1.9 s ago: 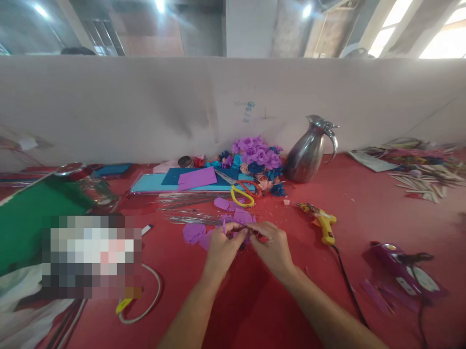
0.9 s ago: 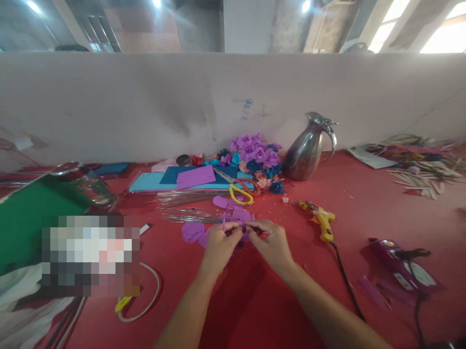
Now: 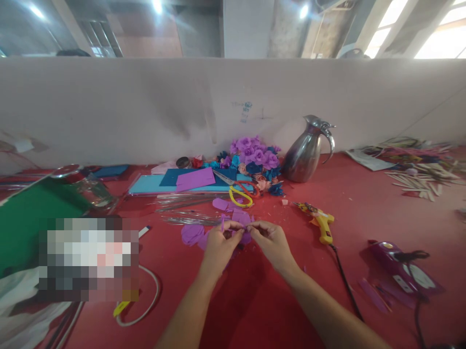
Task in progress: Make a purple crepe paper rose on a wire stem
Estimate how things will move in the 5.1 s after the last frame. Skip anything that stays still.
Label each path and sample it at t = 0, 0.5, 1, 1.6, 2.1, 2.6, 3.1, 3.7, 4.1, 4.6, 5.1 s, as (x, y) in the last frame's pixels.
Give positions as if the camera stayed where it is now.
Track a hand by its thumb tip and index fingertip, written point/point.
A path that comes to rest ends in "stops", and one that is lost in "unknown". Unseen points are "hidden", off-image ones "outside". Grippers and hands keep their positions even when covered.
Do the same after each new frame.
rolled purple rose bud: (222, 225) (211, 219) (211, 218) (217, 220) (223, 225) (223, 227) (225, 227) (216, 221) (224, 226) (228, 229) hidden
purple crepe paper petal: (245, 234) (241, 232) (242, 232) (243, 232) (245, 233) (245, 233) (246, 234) (245, 231) (243, 244) (250, 245) (265, 263)
left hand: (244, 230)/(244, 229) (240, 228)/(240, 225) (242, 228)/(240, 226) (244, 232)/(240, 224) (245, 233)/(249, 225) (247, 234)/(250, 226) (246, 233)/(251, 230) (223, 229)/(225, 237) (247, 235)/(247, 226) (251, 245)/(251, 239) (260, 254)/(263, 252)
right hand: (249, 228)/(244, 231) (244, 232)/(243, 237) (249, 227)/(249, 233) (247, 231)/(247, 233) (248, 232)/(245, 233) (247, 232)/(246, 233) (249, 233)/(245, 234) (254, 229)/(257, 231) (248, 236)/(253, 238) (252, 254)/(250, 240) (335, 239)/(340, 233)

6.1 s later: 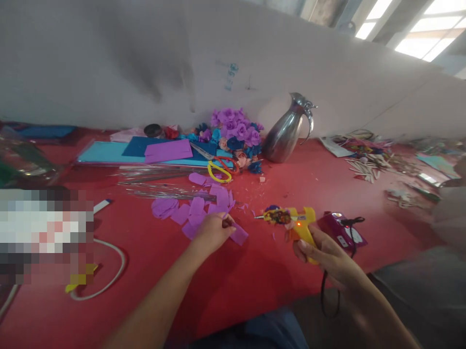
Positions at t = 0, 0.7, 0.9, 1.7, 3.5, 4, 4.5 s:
yellow hot glue gun: (297, 223) (275, 240) (275, 240) (277, 234) (287, 192) stops
rolled purple rose bud: hidden hidden hidden hidden (206, 202) (216, 198) (219, 198)
purple crepe paper petal: (238, 234) (239, 233) (238, 233) (238, 231) (226, 218) (231, 186) (226, 191)
left hand: (233, 229)/(234, 228) (232, 233)/(233, 227) (232, 234)/(234, 227) (233, 234)/(234, 228) (215, 210)/(219, 200) (218, 198)/(217, 199) (221, 199)/(216, 203)
right hand: (297, 238)/(293, 241) (275, 254)/(285, 267) (274, 253)/(286, 266) (276, 246)/(286, 259) (224, 208)/(222, 215) (238, 181)/(235, 185) (232, 184)/(230, 187)

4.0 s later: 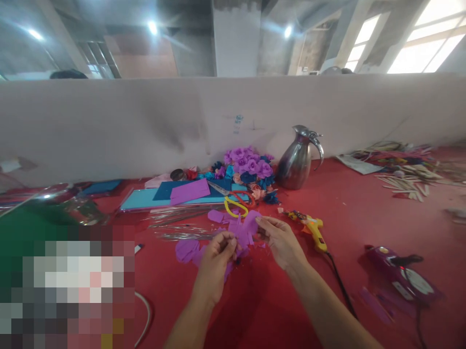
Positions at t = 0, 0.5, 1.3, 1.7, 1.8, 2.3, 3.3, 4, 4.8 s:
purple crepe paper petal: (251, 225) (246, 231) (246, 233) (245, 232) (245, 233) (248, 235) stops
left hand: (239, 239)/(238, 240) (242, 240)/(238, 244) (244, 242)/(239, 237) (244, 242)/(239, 239) (243, 242)/(239, 239) (245, 243)/(243, 241) (245, 248)/(243, 249) stops
right hand: (257, 220)/(254, 223) (252, 225)/(250, 226) (251, 226)/(248, 227) (250, 227)/(247, 227) (250, 227)/(248, 229) (246, 232)/(245, 235) (247, 235)/(245, 238) (248, 234)/(246, 242) (248, 234)/(245, 243)

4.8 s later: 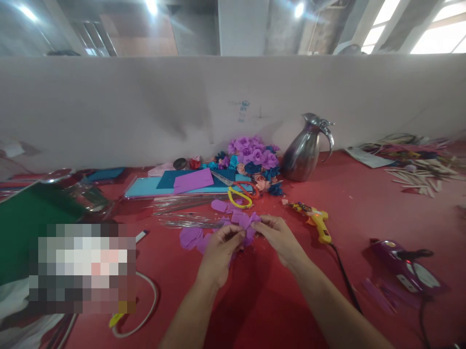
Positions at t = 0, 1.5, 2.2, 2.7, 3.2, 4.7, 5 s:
right hand: (251, 223)/(248, 232) (249, 227)/(252, 234) (248, 230)/(247, 233) (246, 228)/(246, 232) (248, 230)/(247, 231) (236, 239)/(237, 249) (236, 240)/(232, 251)

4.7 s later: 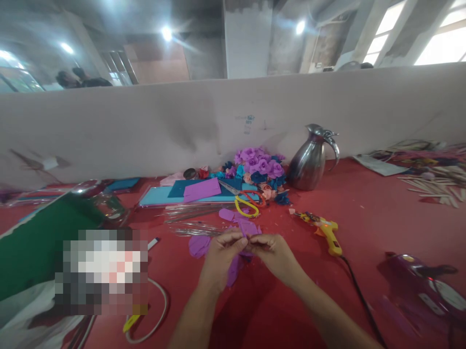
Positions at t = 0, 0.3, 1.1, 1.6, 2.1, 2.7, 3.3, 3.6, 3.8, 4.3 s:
rolled purple rose bud: (249, 239) (249, 243) (246, 240) (248, 240) (248, 238) (254, 248) (246, 243) (231, 226) (224, 223) (231, 224)
purple crepe paper petal: hidden hidden hidden hidden hidden hidden (221, 241) (247, 245) (247, 243) (250, 242)
left hand: (249, 240)/(250, 236) (250, 243)/(248, 245) (247, 240)/(242, 242) (245, 238)/(238, 243) (250, 242)/(246, 232) (220, 226)/(218, 227) (229, 232)/(226, 229) (244, 242)/(242, 236) (240, 236)/(237, 232) (247, 239)/(247, 227)
right hand: (243, 247)/(246, 258) (244, 248)/(241, 259) (262, 230)/(261, 220) (247, 250)/(240, 245) (248, 247)/(241, 249) (252, 248)/(246, 250) (248, 247)/(246, 252) (251, 236)/(252, 241) (260, 223)/(257, 235) (251, 241)/(250, 239)

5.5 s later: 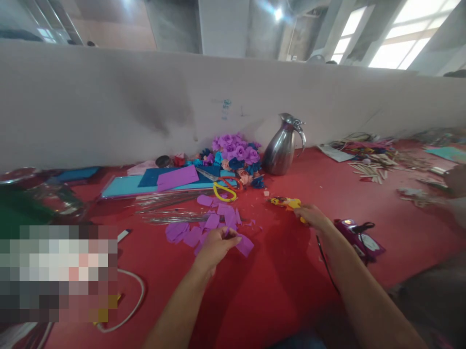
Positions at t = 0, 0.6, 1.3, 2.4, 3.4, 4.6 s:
yellow hot glue gun: (293, 206) (293, 241) (274, 249) (277, 237) (285, 199) (285, 199)
rolled purple rose bud: (226, 232) (229, 236) (229, 238) (229, 237) (218, 217) (225, 215)
purple crepe paper petal: (245, 245) (241, 247) (240, 246) (241, 246) (226, 233) (231, 208)
left hand: (242, 239)/(238, 240) (238, 240)/(237, 242) (236, 248)/(234, 244) (235, 247)/(233, 241) (221, 230)/(220, 222) (230, 218)/(224, 220)
right hand: (294, 212)/(297, 215) (292, 255)/(294, 256) (276, 265)/(274, 254) (279, 251)/(280, 248) (228, 223)/(231, 227) (236, 205)/(234, 210)

